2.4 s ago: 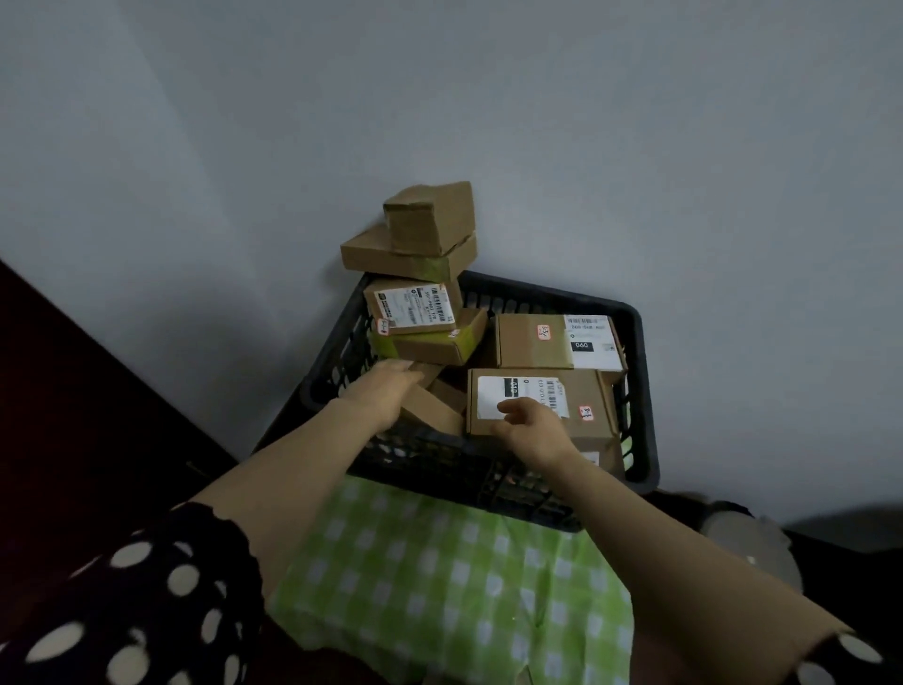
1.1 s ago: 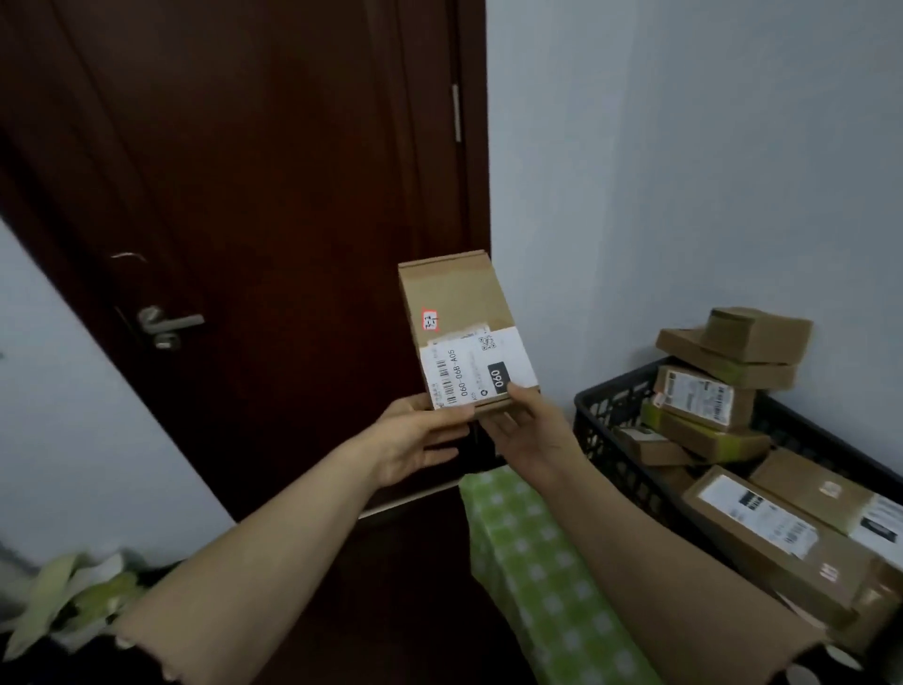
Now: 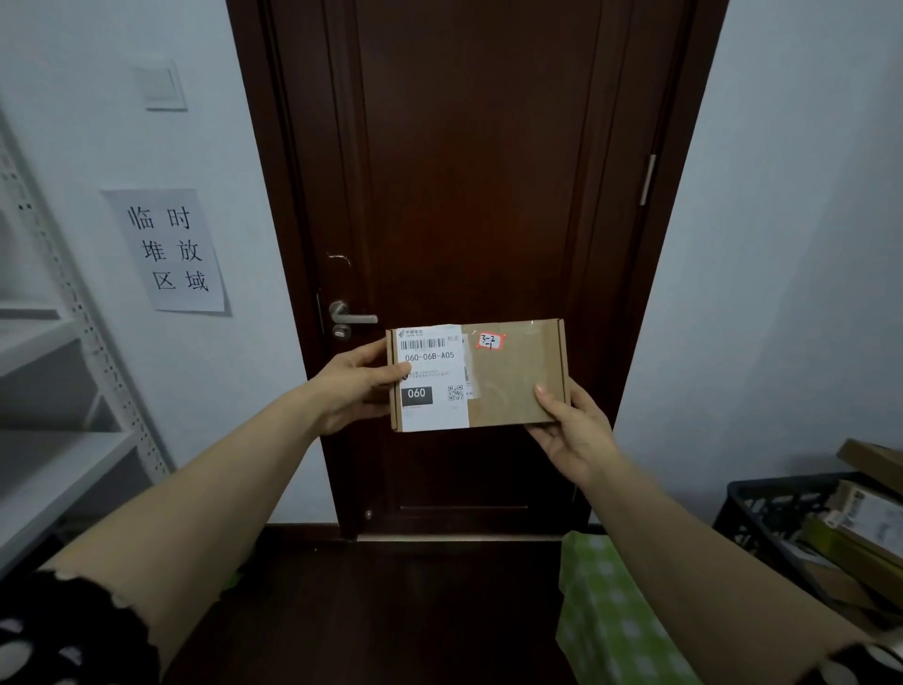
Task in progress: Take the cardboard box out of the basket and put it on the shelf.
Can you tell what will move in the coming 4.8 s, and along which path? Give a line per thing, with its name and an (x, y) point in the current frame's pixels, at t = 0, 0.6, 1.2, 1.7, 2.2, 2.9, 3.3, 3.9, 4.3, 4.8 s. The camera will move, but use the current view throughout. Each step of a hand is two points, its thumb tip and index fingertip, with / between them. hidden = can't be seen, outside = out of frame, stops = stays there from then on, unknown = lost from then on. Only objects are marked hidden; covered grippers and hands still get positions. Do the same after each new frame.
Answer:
flat taped cardboard box with 060 label: (477, 374) (440, 383) (151, 459) outside hidden hidden hidden hidden hidden hidden
left hand: (410, 370)/(407, 340) (370, 374)/(373, 348) (21, 448)/outside outside unknown
right hand: (532, 389)/(543, 373) (492, 397)/(502, 382) (227, 446)/(233, 423) outside unknown

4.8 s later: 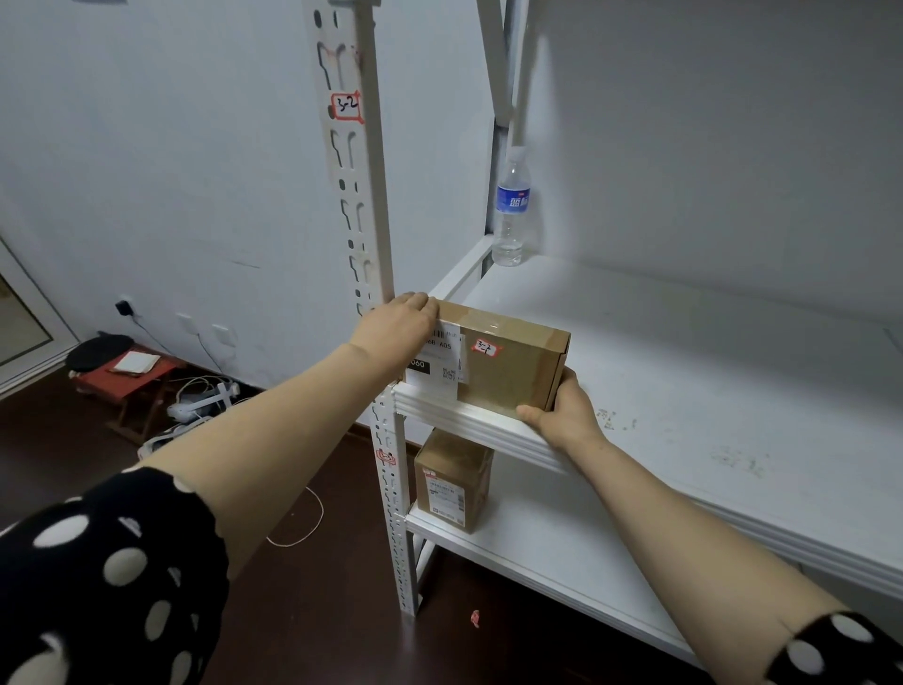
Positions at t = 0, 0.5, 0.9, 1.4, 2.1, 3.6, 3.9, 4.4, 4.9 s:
left hand: (408, 320)/(427, 293) (415, 326)/(442, 275) (572, 438)/(602, 371) outside unknown
right hand: (519, 409)/(542, 372) (512, 414)/(543, 378) (610, 466)/(686, 427) outside unknown

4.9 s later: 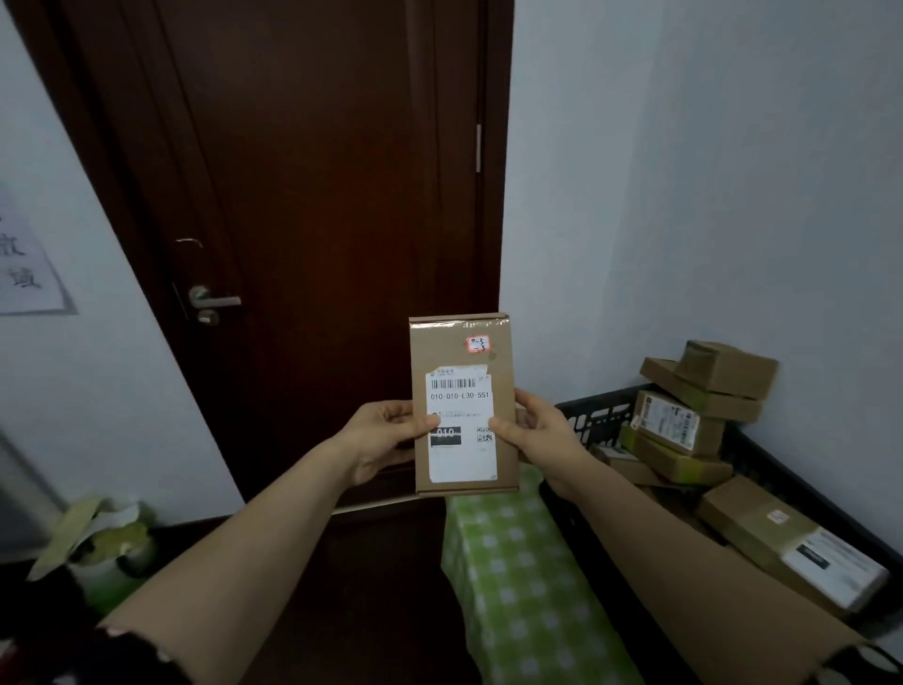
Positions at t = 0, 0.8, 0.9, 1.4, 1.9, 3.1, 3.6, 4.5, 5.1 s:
flat cardboard box with 010 label: (463, 404) (354, 440) (330, 459) outside hidden hidden hidden hidden hidden
left hand: (438, 422)/(440, 412) (338, 460)/(339, 448) (315, 481)/(316, 469) outside unknown
right hand: (489, 424)/(497, 393) (395, 452)/(404, 416) (371, 468)/(382, 431) outside unknown

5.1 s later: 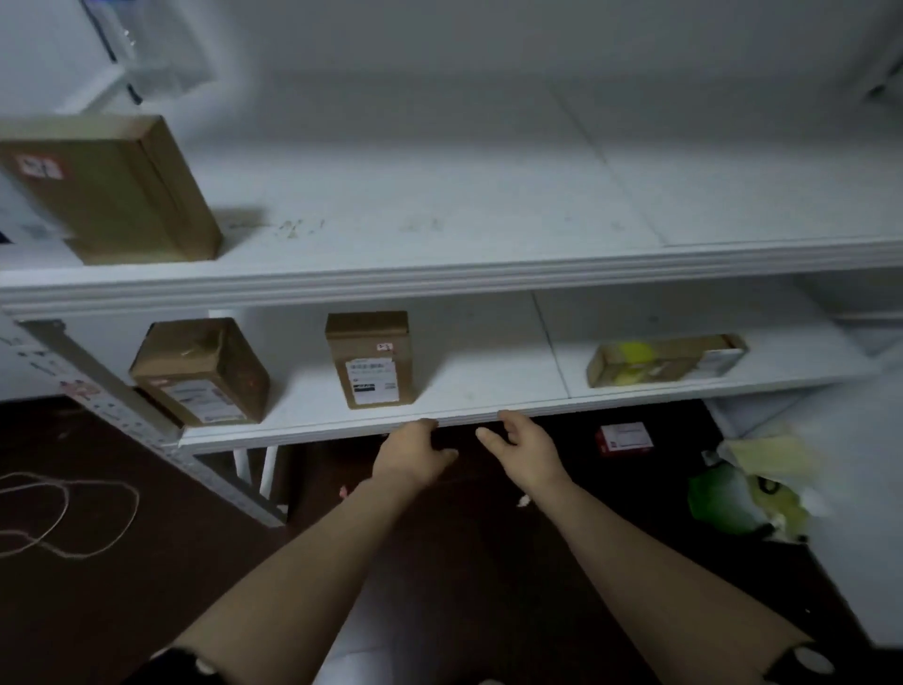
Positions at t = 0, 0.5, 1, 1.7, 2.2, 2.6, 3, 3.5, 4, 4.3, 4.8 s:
left hand: (457, 449)/(437, 419) outside unknown
right hand: (477, 431)/(496, 414) outside unknown

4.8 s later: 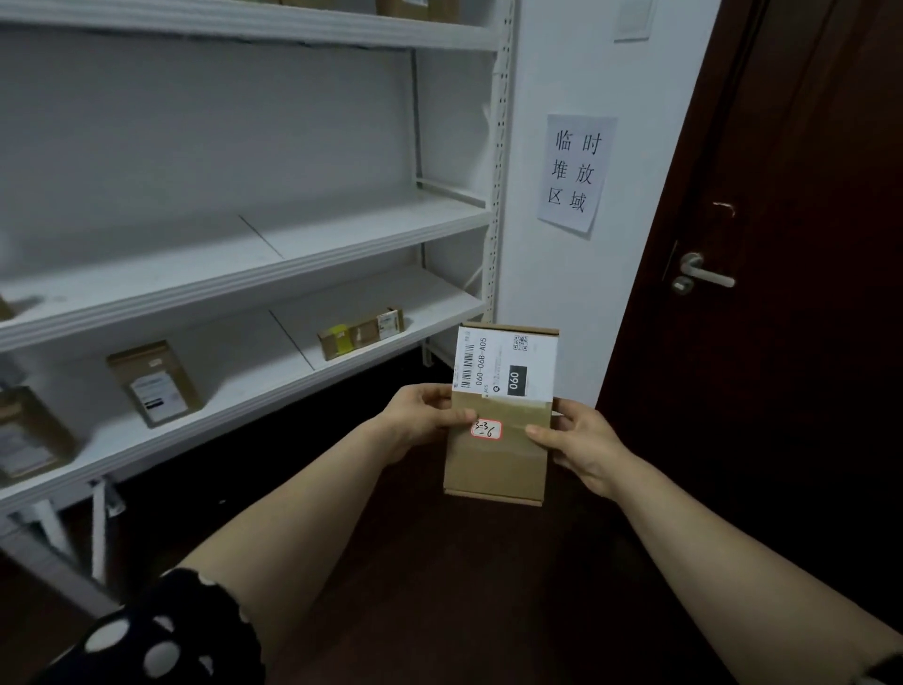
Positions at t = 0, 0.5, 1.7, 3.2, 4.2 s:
flat cardboard box with 060 label and tape band: (501, 414) (475, 403) (449, 306) (417, 293) (413, 294)
left hand: (479, 419)/(470, 400) (454, 411)/(450, 400) (436, 309)/(428, 305) (377, 318)/(377, 305) (377, 318)/(376, 303)
right hand: (522, 430)/(528, 401) (498, 410)/(497, 393) (458, 307)/(461, 294) (426, 298)/(424, 285) (428, 300)/(422, 284)

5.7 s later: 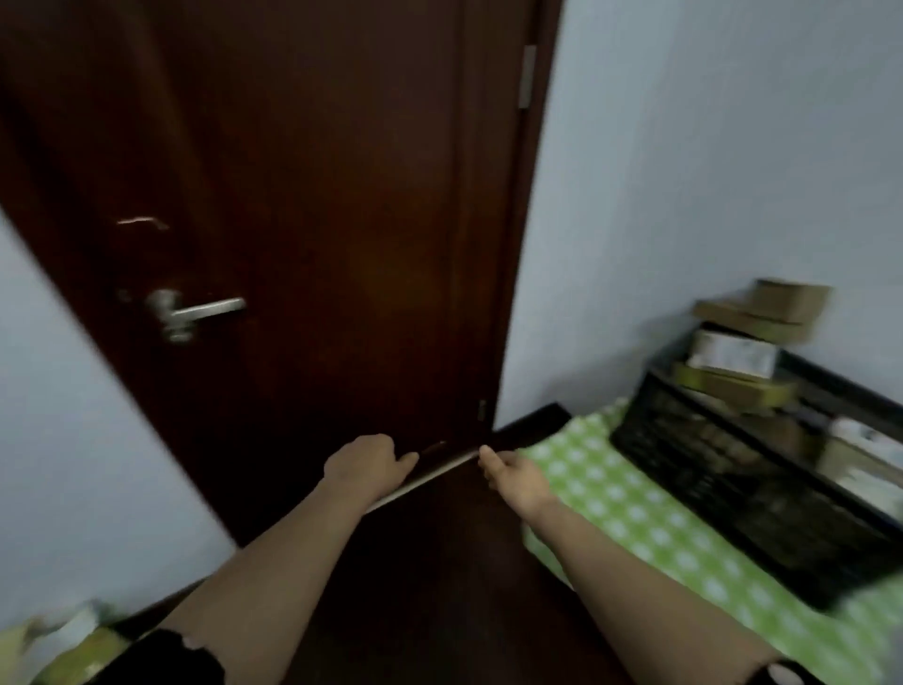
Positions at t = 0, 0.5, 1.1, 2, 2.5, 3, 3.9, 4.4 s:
small chunky cardboard box with white label: (790, 301) (790, 301) (790, 301) (872, 315) (900, 354) (854, 327) (770, 318) (623, 349)
left hand: (417, 451)/(393, 455) (767, 464)/(722, 449) (810, 327)/(769, 309) (873, 305)/(830, 304) outside/(863, 337) (838, 355)/(844, 352) (774, 352)/(767, 344) (643, 395)/(624, 384)
right hand: (480, 450)/(478, 476) (897, 495)/(869, 519) (879, 358)/(862, 367) outside/(886, 345) outside/(889, 362) outside/(872, 333) (813, 324)/(786, 326) (664, 386)/(630, 348)

